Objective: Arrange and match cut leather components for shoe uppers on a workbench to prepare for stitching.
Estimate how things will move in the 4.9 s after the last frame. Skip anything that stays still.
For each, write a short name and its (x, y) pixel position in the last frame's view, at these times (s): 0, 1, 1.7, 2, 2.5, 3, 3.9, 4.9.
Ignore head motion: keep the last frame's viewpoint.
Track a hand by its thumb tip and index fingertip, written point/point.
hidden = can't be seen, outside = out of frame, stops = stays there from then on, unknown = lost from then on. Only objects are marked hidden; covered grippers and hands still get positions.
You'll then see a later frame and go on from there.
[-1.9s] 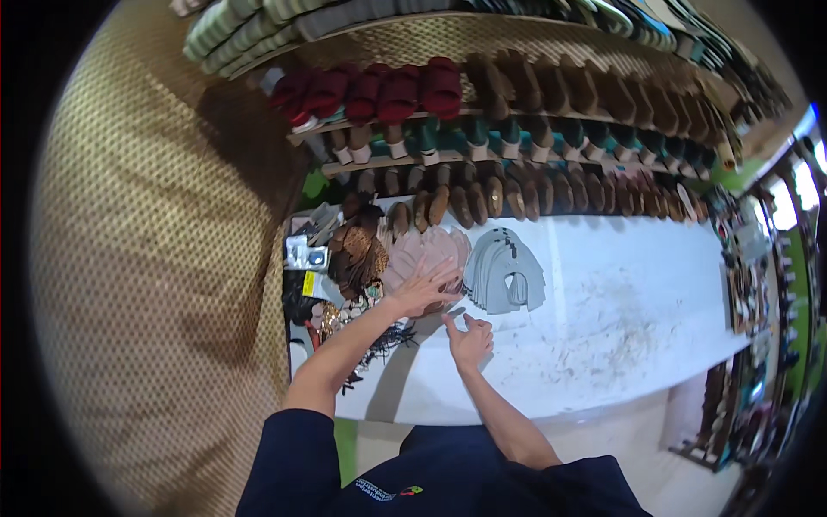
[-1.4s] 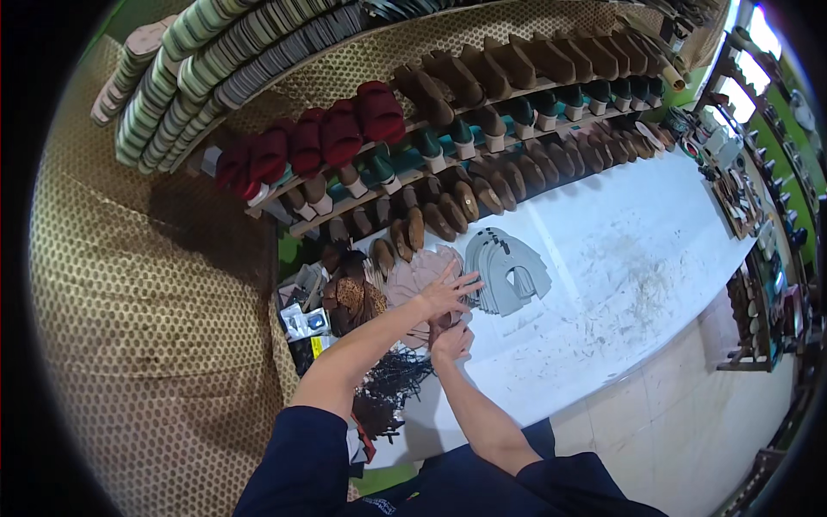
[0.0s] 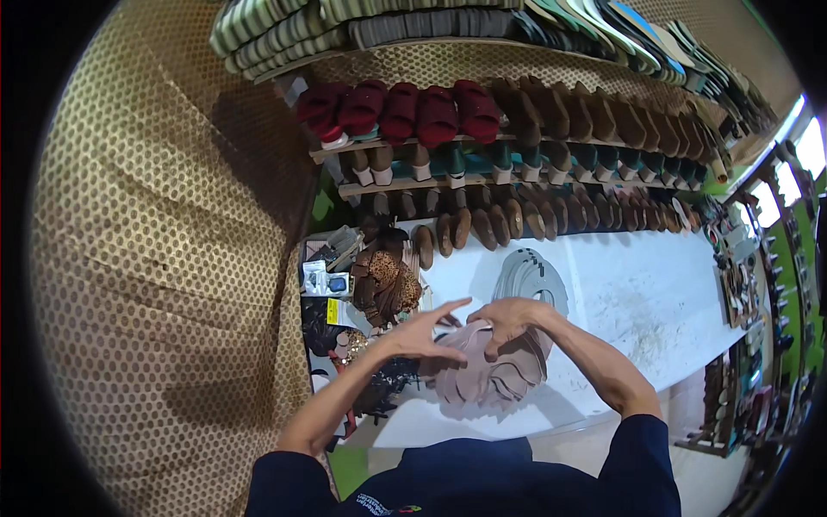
stack of pink leather uppers: (486, 367) (463, 306) (465, 306) (465, 307) (467, 306) (468, 314) (458, 312) (458, 312)
single pink U-shaped leather upper: hidden hidden hidden hidden hidden hidden (458, 312) (519, 401)
left hand: (465, 366)/(469, 306) (441, 273)/(432, 266) (460, 273)/(444, 256) (470, 291)/(453, 279) (447, 305)/(446, 277) (471, 338)/(469, 331) (479, 362)/(464, 332) (473, 409)/(464, 405)
right hand: (491, 355)/(470, 320) (506, 354)/(506, 346) (496, 330)/(506, 330) (479, 316)/(492, 327) (484, 323)/(486, 309) (466, 297)/(447, 280) (465, 302)/(468, 293) (520, 404)/(527, 398)

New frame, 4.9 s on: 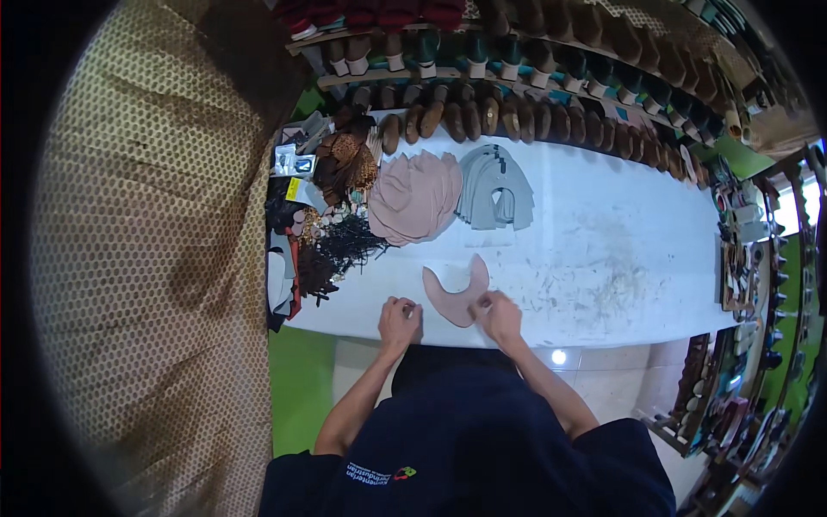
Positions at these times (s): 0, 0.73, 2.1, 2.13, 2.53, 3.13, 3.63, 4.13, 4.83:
single pink U-shaped leather upper: (456, 300) (492, 306) stops
thin black cord: hidden hidden hidden hidden (345, 222) (405, 252) (412, 258) (414, 263) (407, 260)
left hand: (418, 308)/(412, 302) (466, 294)/(461, 291) (338, 267)/(335, 247) (339, 262)/(336, 241) (338, 281)/(341, 276) (347, 299)/(344, 295) (311, 228)/(309, 223) (310, 243)/(304, 240) (374, 259)/(380, 235)
right hand: (466, 310)/(476, 307) (517, 293)/(521, 295) (365, 232)/(368, 227) (361, 231)/(363, 226) (354, 217)/(359, 209) (407, 279)/(411, 265) (421, 274)/(426, 265) (420, 281)/(426, 274) (419, 278)/(425, 277)

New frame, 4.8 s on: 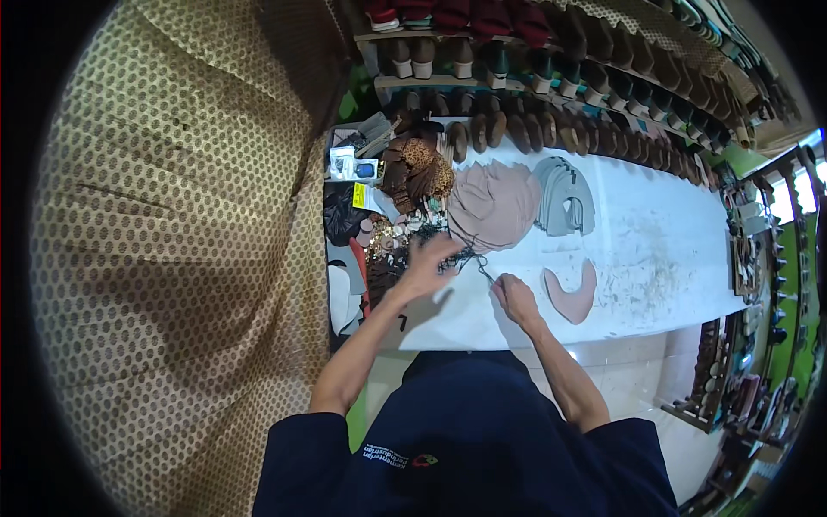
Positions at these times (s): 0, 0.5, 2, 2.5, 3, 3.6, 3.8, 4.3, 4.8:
thin black cord: (483, 268) (509, 238) (473, 328) stops
thin black cord: hidden (492, 283) (484, 281) (503, 259) (489, 305) (477, 321) stops
thin black cord: hidden hidden hidden hidden hidden hidden hidden (463, 275) (489, 268)
left hand: (455, 268)/(459, 244) (486, 251)/(492, 250) (438, 334)/(431, 318) (496, 274)/(496, 259) (445, 311)/(444, 305) (433, 321)/(436, 318) (429, 322)/(433, 317) (447, 300)/(449, 282) (455, 281)/(458, 274)
right hand: (495, 285)/(500, 284) (547, 236)/(552, 234) (512, 283)/(516, 283) (519, 260)/(516, 253) (536, 303)/(536, 299) (514, 311)/(516, 309) (497, 296)/(496, 292) (465, 285)/(465, 283) (521, 265)/(521, 261)

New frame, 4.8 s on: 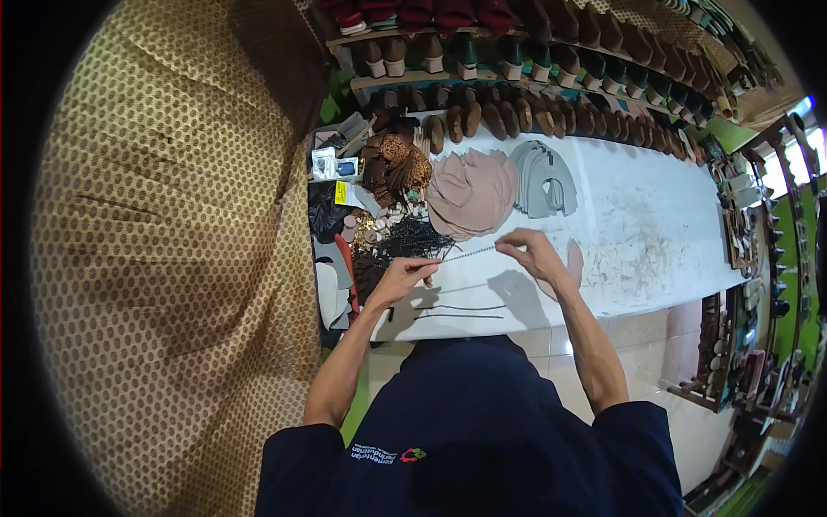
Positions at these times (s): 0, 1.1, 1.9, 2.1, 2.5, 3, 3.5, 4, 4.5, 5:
thin black cord: (468, 253) (457, 302) stops
thin black cord: hidden hidden (442, 226) (450, 209) (469, 236) (460, 298) stops
thin black cord: hidden hidden hidden hidden hidden hidden hidden (393, 243) (391, 212) (417, 231)
left hand: (437, 269)/(440, 263) (417, 309)/(413, 306) (441, 230)/(444, 213) (438, 221)/(444, 216) (422, 251)/(425, 246) (422, 301)/(421, 297) (407, 288)/(406, 282) (379, 277)/(379, 271) (391, 212)/(398, 201) (379, 241)/(385, 234)
right hand: (500, 248)/(500, 244) (472, 263)/(474, 259) (449, 226)/(446, 220) (468, 207)/(466, 201) (521, 230)/(520, 226) (499, 295)/(499, 293) (434, 251)/(433, 247) (402, 241)/(401, 237) (401, 209)/(398, 206) (458, 226)/(458, 227)

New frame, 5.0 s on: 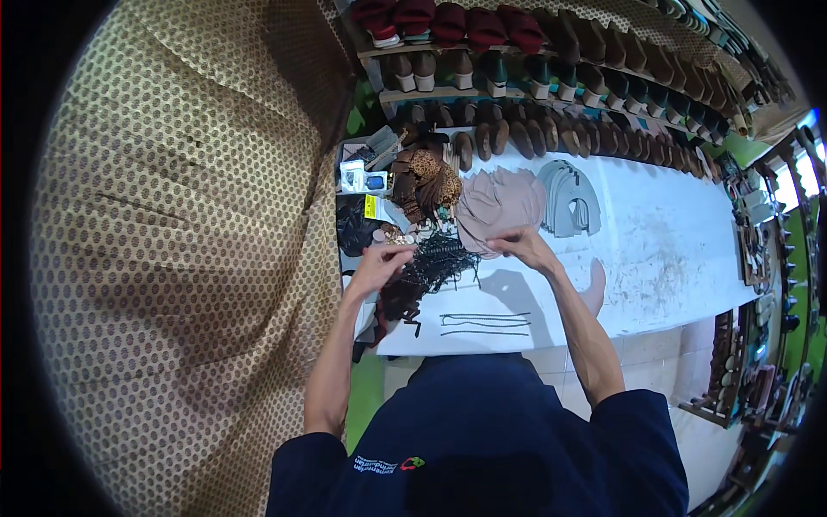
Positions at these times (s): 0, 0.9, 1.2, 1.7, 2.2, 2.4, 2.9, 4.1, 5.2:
thin black cord: (452, 248) (483, 306) stops
thin black cord: hidden hidden hidden (484, 268) (499, 258) (487, 273) (481, 297) stops
thin black cord: hidden hidden hidden hidden hidden hidden hidden (453, 261) (489, 296)
left hand: (410, 255)/(416, 249) (447, 315)/(440, 308) (444, 308)/(439, 299) (476, 263)/(476, 246) (488, 260)/(490, 257) (471, 279)/(473, 277) (453, 303)/(451, 298) (460, 267)/(458, 245) (453, 298)/(452, 296)
right hand: (489, 244)/(488, 244) (518, 301)/(531, 301) (516, 259)/(522, 256) (493, 255)/(492, 256) (506, 251)/(502, 252) (505, 270)/(500, 268) (511, 297)/(511, 294) (456, 259)/(458, 253) (524, 295)/(523, 292)

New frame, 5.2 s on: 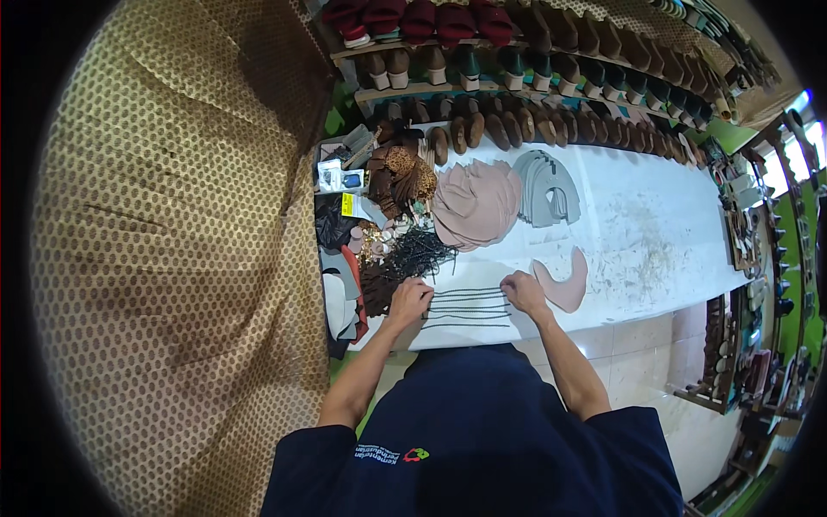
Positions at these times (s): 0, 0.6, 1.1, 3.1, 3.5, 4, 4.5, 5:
thin black cord: hidden hidden (429, 226) (462, 285) stops
thin black cord: hidden hidden hidden hidden (412, 262) (432, 236) (436, 252) (465, 270)
left hand: (432, 293)/(431, 291) (422, 245)/(423, 239) (426, 223)/(424, 217) (416, 284)/(411, 274) (413, 262)/(410, 259) (419, 238)/(420, 235) (435, 243)/(438, 241) (435, 280)/(436, 277)
right hand: (503, 287)/(503, 285) (509, 274)/(507, 272) (461, 232)/(460, 223) (501, 269)/(504, 267) (471, 250)/(474, 244) (449, 230)/(445, 234) (441, 247)/(435, 241) (497, 264)/(497, 263)

